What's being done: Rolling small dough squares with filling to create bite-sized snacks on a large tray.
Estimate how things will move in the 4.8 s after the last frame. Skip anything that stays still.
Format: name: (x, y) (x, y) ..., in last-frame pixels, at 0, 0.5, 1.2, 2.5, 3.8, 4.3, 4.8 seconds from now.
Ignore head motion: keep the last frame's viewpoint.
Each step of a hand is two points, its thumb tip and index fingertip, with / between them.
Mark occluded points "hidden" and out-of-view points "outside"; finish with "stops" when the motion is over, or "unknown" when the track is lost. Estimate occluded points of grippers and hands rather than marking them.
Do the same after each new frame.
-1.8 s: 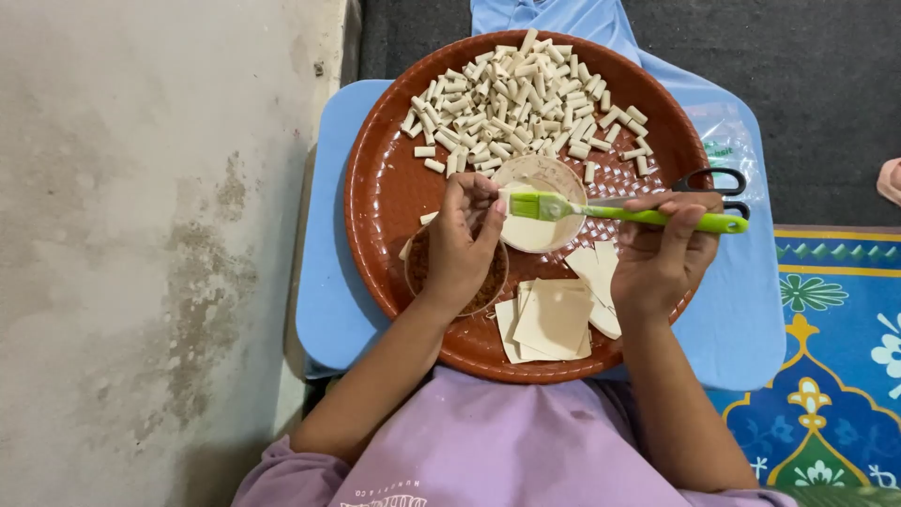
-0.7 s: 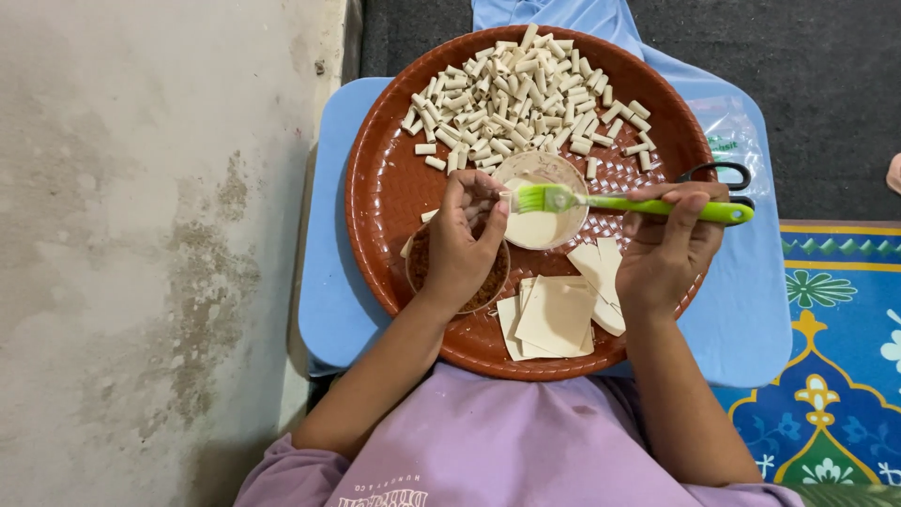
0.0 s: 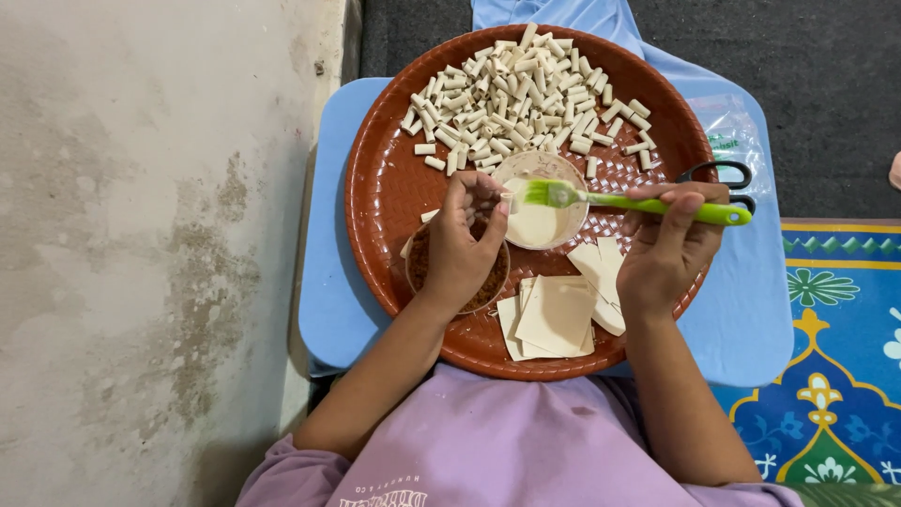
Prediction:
green silicone pastry brush: (638, 204) (638, 212) (636, 224) (621, 224) (604, 193) stops
small rolled dough piece: (511, 200) (505, 199) (510, 199) (513, 198) (503, 221) (507, 224) (521, 208)
left hand: (503, 204)/(492, 189) (498, 200)/(489, 189) (502, 201)/(496, 195) (507, 204)/(504, 198) (515, 215)/(512, 201) (520, 218)/(519, 205) (512, 210)/(487, 192)
right hand: (706, 196)/(677, 201) (703, 200)/(674, 207) (708, 213)/(676, 215) (666, 212)/(640, 217) (656, 209)/(745, 181) (654, 208)/(735, 179) (532, 225)/(528, 224)

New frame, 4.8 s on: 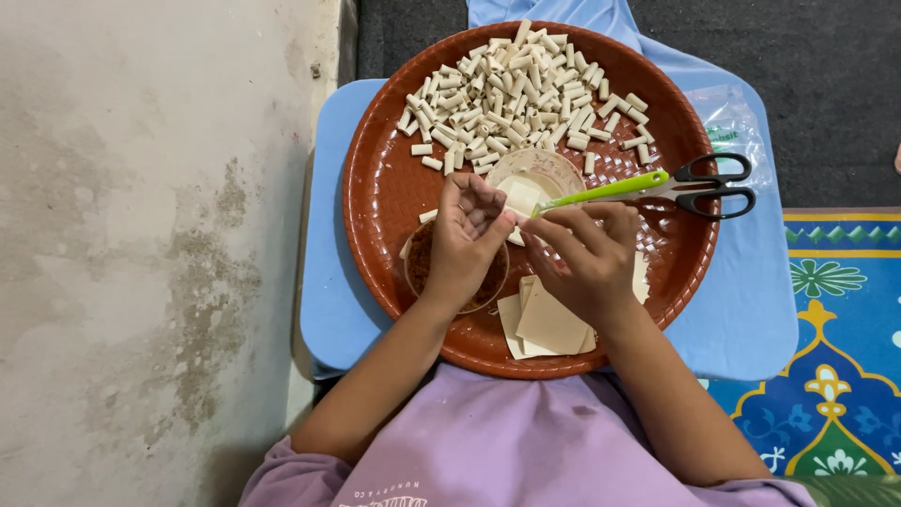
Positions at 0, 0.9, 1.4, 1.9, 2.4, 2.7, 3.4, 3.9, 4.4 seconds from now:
left hand: (508, 208)/(482, 191) (516, 215)/(478, 183) (518, 217)/(477, 187) (516, 218)/(474, 183) (523, 218)/(475, 184) (517, 216)/(468, 185) stops
right hand: (528, 224)/(524, 222) (534, 204)/(535, 213) (541, 207)/(536, 216) (537, 207)/(533, 215) (542, 202)/(542, 214) (531, 213)/(544, 186) (525, 220)/(536, 204) (529, 220)/(536, 203) (546, 227)/(531, 196)

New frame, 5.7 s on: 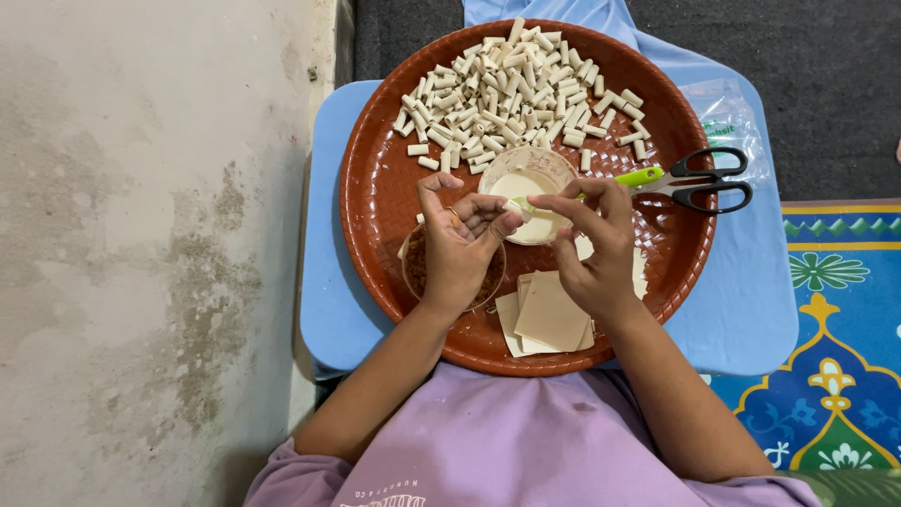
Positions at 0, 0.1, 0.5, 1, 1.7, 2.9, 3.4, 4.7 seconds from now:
small rolled dough piece: (512, 207) (512, 207) (511, 207) (511, 208) (513, 209) (511, 209) (518, 211) (488, 193)
left hand: (512, 213)/(458, 182) (511, 213)/(457, 183) (508, 212)/(456, 184) (518, 218)/(466, 184) (519, 220)/(468, 186) (513, 214)/(466, 188) (510, 211)/(462, 185) (479, 189)/(439, 172)
right hand: (560, 226)/(531, 196) (562, 229)/(527, 207) (567, 228)/(527, 211) (563, 226)/(519, 205) (567, 224)/(522, 207) (565, 219)/(515, 205) (580, 219)/(528, 200) (598, 208)/(565, 189)

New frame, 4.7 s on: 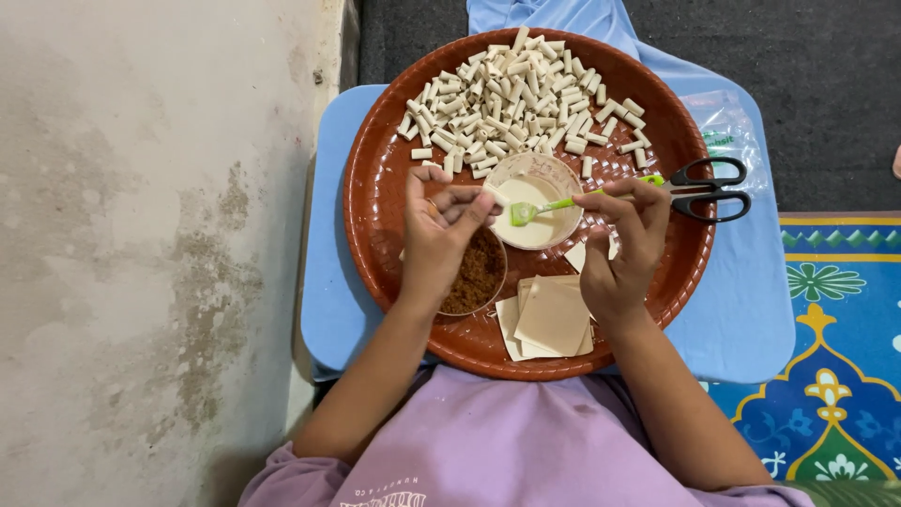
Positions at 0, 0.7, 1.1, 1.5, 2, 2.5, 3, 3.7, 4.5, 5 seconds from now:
green silicone pastry brush: (587, 197) (587, 197) (587, 197) (587, 197) (587, 197) (587, 197) (579, 193) (580, 189) (610, 189) (583, 193)
flat rectangular dough strip: hidden hidden hidden hidden (572, 284) (463, 232) (424, 198) (473, 177) (476, 176) (445, 186)
left hand: (485, 194)/(445, 176) (534, 259)/(534, 231) (551, 290)/(558, 277) (553, 289)/(557, 276) (557, 296)/(562, 258) (456, 228)/(459, 225) (424, 208)/(419, 197) (475, 196)/(475, 196) (476, 208)/(486, 182) (449, 216)/(440, 201)
right hand: (602, 216)/(570, 196) (671, 216)/(668, 187) (600, 286)/(610, 269) (603, 291)/(603, 262) (605, 289)/(602, 267) (593, 218)/(612, 195) (601, 184)/(652, 136) (579, 188)/(574, 177) (631, 176)/(627, 176) (562, 201)/(590, 181)

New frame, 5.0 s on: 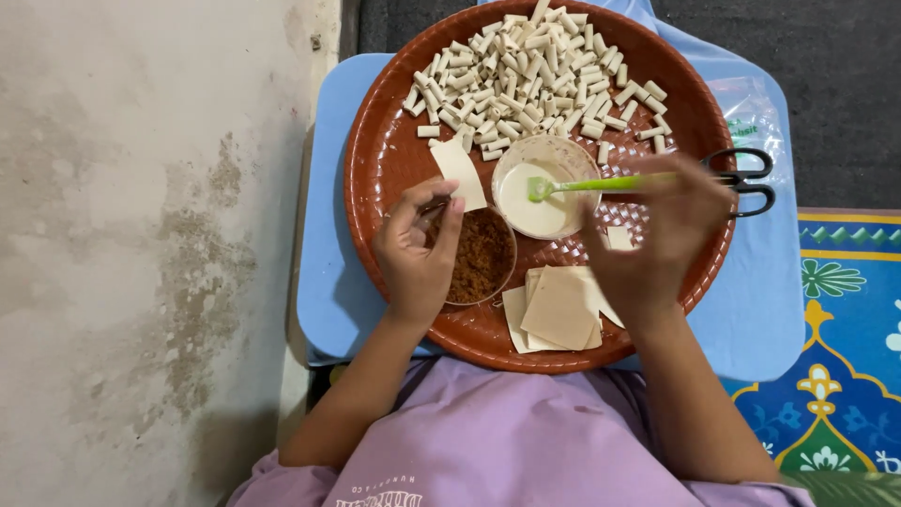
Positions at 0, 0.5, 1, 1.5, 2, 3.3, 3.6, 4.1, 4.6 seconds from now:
flat rectangular dough strip: (458, 173) (438, 173) (454, 184) (472, 192) (476, 195) (487, 198) (491, 195) (485, 195) (462, 185)
left hand: (461, 206)/(451, 189) (442, 196)/(437, 189) (450, 203)/(456, 194) (470, 213)/(475, 202) (469, 215)/(474, 202) (479, 228)/(481, 211) (493, 238)/(486, 213) (481, 222)/(474, 207) (465, 207)/(456, 195)
right hand: (582, 193)/(615, 175) (479, 263)/(488, 250) (491, 242)/(497, 235) (487, 221)/(488, 211) (486, 221)/(493, 213) (500, 214)/(497, 226) (495, 225)/(502, 224) (503, 219)/(503, 216) (503, 227)/(488, 233)

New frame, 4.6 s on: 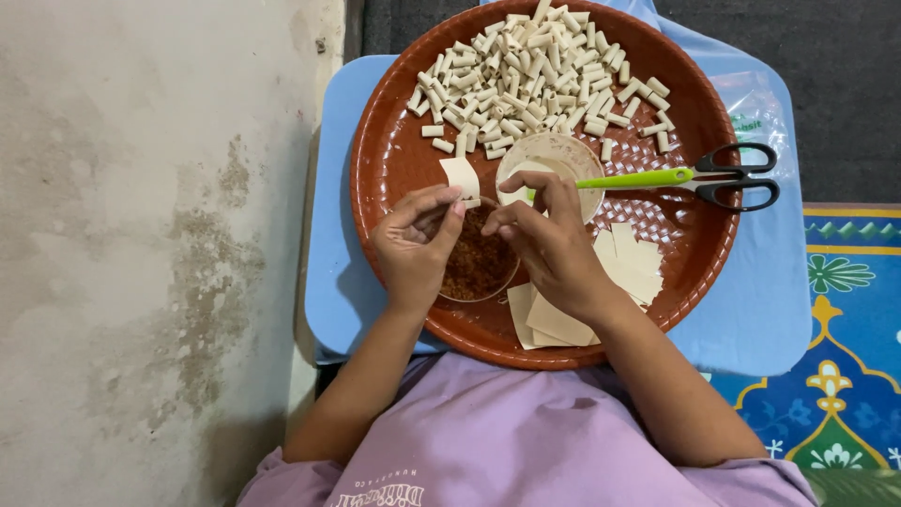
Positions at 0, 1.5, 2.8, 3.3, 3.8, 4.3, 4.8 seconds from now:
flat rectangular dough strip: (462, 182) (479, 189) stops
left hand: (465, 203)/(456, 191) (476, 215)/(472, 200) (483, 217)/(473, 199) (477, 218)/(465, 198) stops
right hand: (502, 222)/(487, 227) (502, 217)/(497, 209) (523, 215)/(504, 212) (507, 223)/(495, 209) (509, 222)/(496, 209) (519, 221)/(500, 221) (527, 218)/(501, 218)

